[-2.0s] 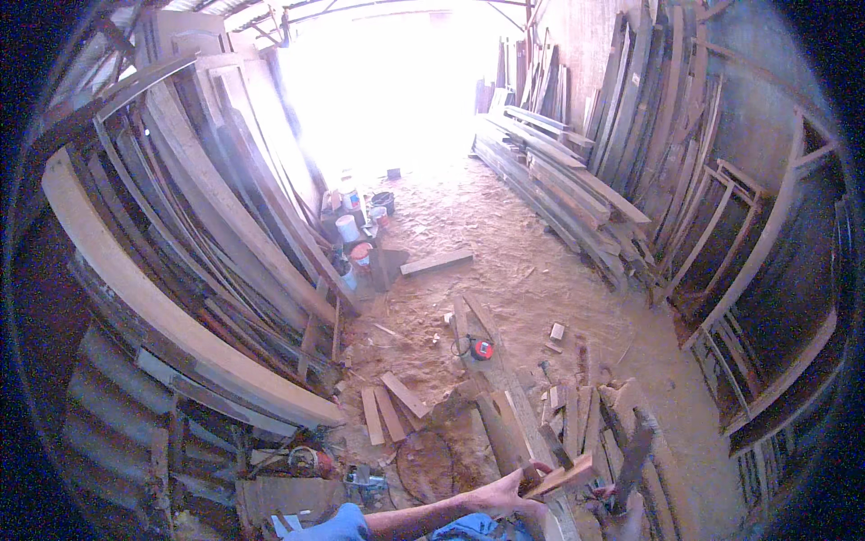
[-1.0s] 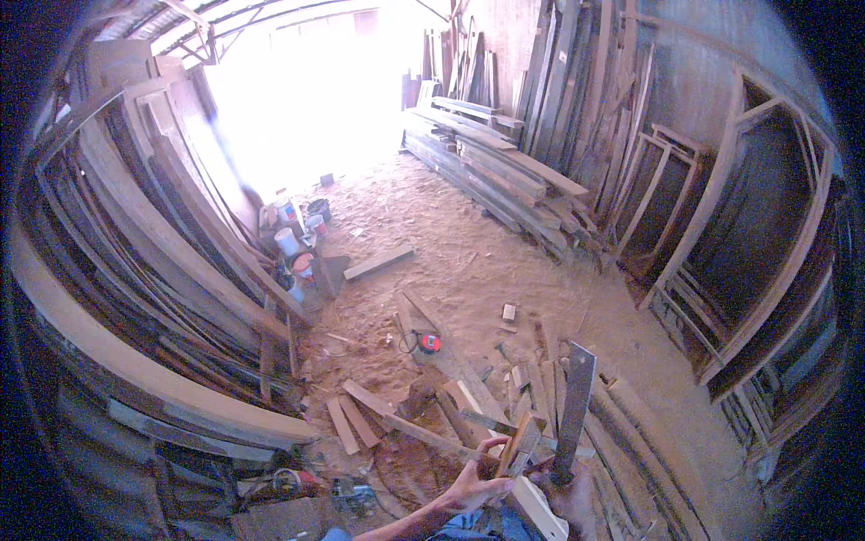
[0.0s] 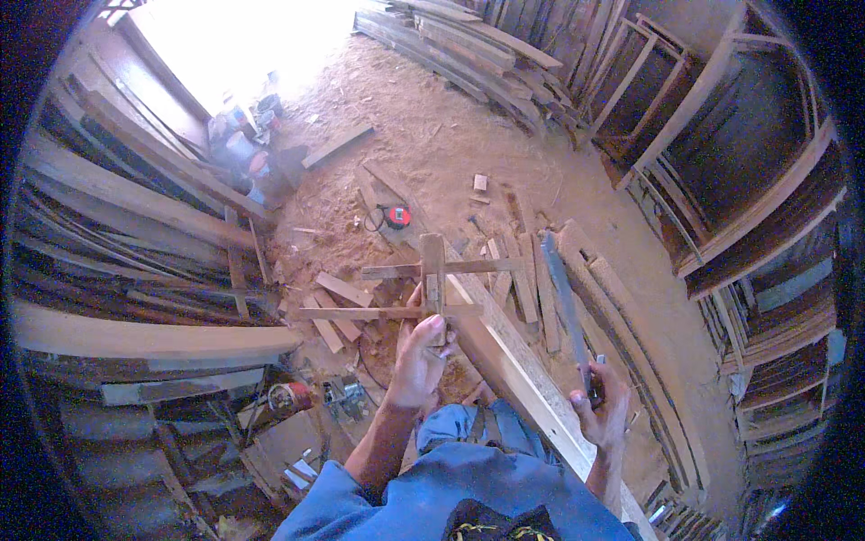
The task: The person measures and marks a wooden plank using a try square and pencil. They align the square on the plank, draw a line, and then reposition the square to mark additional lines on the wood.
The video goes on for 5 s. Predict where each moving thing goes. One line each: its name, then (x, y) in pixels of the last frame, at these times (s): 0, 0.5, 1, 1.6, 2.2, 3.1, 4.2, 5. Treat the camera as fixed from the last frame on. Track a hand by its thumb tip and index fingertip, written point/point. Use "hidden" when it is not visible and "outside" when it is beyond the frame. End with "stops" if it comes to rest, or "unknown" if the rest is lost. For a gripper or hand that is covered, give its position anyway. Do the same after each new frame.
wooden marking gauge: (432, 287) (439, 296) (347, 400) (384, 527) (428, 498) (411, 509) (353, 475) (364, 462)
steel try square with black handle: (570, 325) (556, 342) (398, 454) (359, 463) (310, 460) (322, 456) (505, 369) (540, 368)
cross-peen hammer: hidden hidden (311, 464) (311, 464) (323, 463) (337, 461) (484, 330) (516, 353)
left hand: (425, 321)/(437, 317) (438, 341)/(448, 320) (366, 429)/(376, 409) (390, 538)/(398, 516) (426, 500)/(432, 508) (398, 497)/(407, 504) (361, 472)/(367, 471) (372, 467)/(378, 462)
right hand: (570, 392)/(586, 368) (607, 374)/(607, 354) (467, 412)/(459, 386) (412, 455)/(414, 437) (349, 455)/(342, 443) (355, 444)/(352, 435) (528, 410)/(552, 379) (543, 410)/(544, 398)

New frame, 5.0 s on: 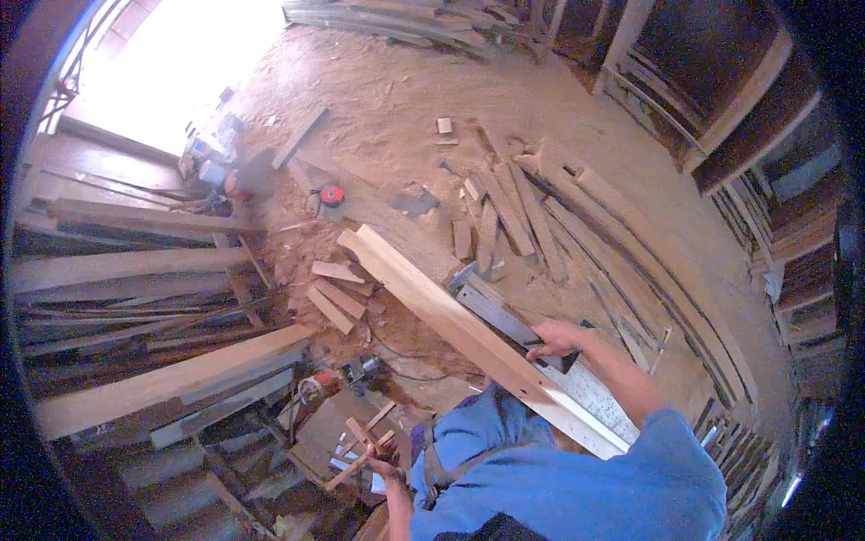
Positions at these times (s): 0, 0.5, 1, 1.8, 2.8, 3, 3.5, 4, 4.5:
wooden marking gauge: (365, 440) (369, 465) (376, 478) (344, 368) (380, 315) (376, 318) (374, 317) (368, 319) (347, 319)
steel try square with black handle: (503, 318) (413, 229) (373, 223) (409, 249) stops
cross-peen hammer: (489, 300) (494, 312) (494, 312) (493, 300) (477, 351) (512, 354) (475, 343) (495, 356) (484, 335)
left hand: (371, 443)/(380, 437) (375, 465)/(383, 457) (382, 476)/(390, 467) (360, 393)/(367, 377) (399, 351)/(365, 321) (399, 354)/(364, 322) (398, 354)/(357, 322) (385, 359)/(355, 321) (363, 375)/(367, 348)
right hand: (530, 359)/(533, 344) (449, 247)/(445, 230) (405, 225)/(399, 223) (501, 327)/(508, 305) (494, 374)/(480, 338) (508, 377)/(500, 344) (498, 374)/(490, 341) (499, 386)/(498, 346) (494, 378)/(488, 356)

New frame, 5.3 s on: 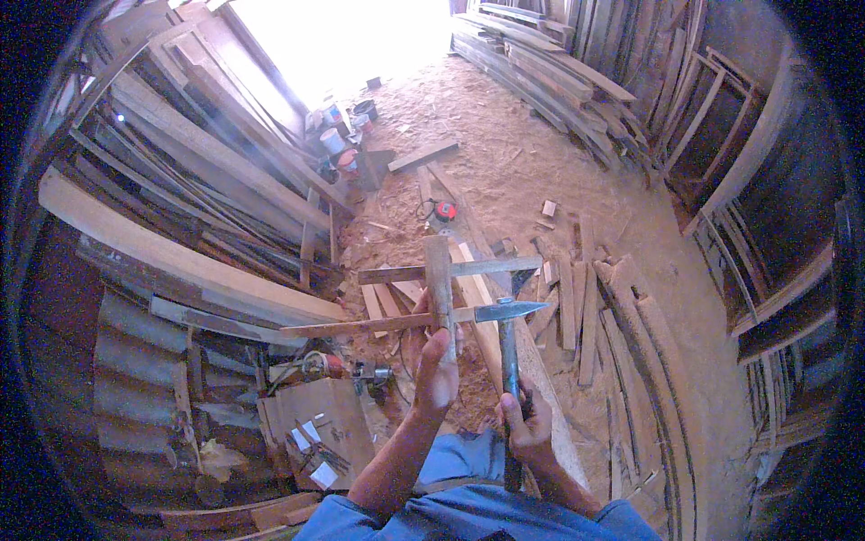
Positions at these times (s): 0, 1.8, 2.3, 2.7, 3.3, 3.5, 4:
wooden marking gauge: (439, 293) (462, 318) (464, 315) (421, 328) (365, 327) (374, 286) (448, 167)
steel try square with black handle: (506, 281) (506, 281) (506, 281) (506, 281) (493, 259) (474, 248) (518, 245)
cross-peen hammer: (510, 360) (527, 385) (549, 377) (537, 379) stops
left hand: (427, 335)/(437, 319) (416, 376)/(436, 328) (452, 353)/(450, 324) (408, 361)/(419, 333) (343, 348)/(380, 332) (346, 307)/(384, 291) (420, 178)/(450, 171)
right hand: (503, 396)/(505, 377) (525, 373)/(508, 363) (541, 387)/(548, 375) (533, 392)/(538, 371) (514, 297)/(520, 283) (496, 283)/(506, 266) (546, 314)/(565, 310)

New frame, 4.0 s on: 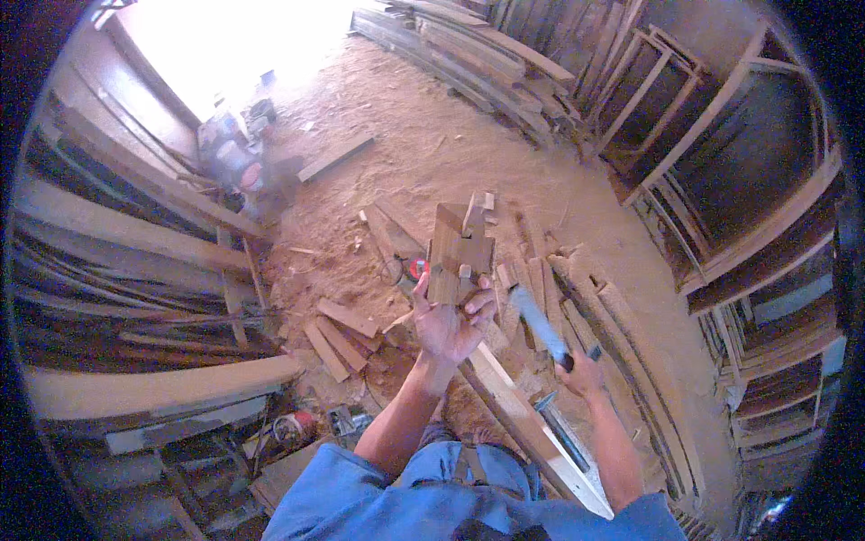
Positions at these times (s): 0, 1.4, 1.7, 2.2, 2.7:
wooden marking gauge: (459, 257) (601, 313) (610, 321) (625, 329) (500, 286)
steel try square with black handle: (541, 327) (706, 384) (713, 393) (716, 400) (715, 410)
left hand: (418, 276)/(467, 267) (580, 359)/(568, 309) (586, 372)/(578, 317) (610, 387)/(587, 318) (481, 270)/(521, 267)
right hand: (554, 366)/(568, 354) (649, 431)/(680, 394) (650, 436)/(682, 399) (652, 442)/(685, 406) (662, 453)/(698, 426)

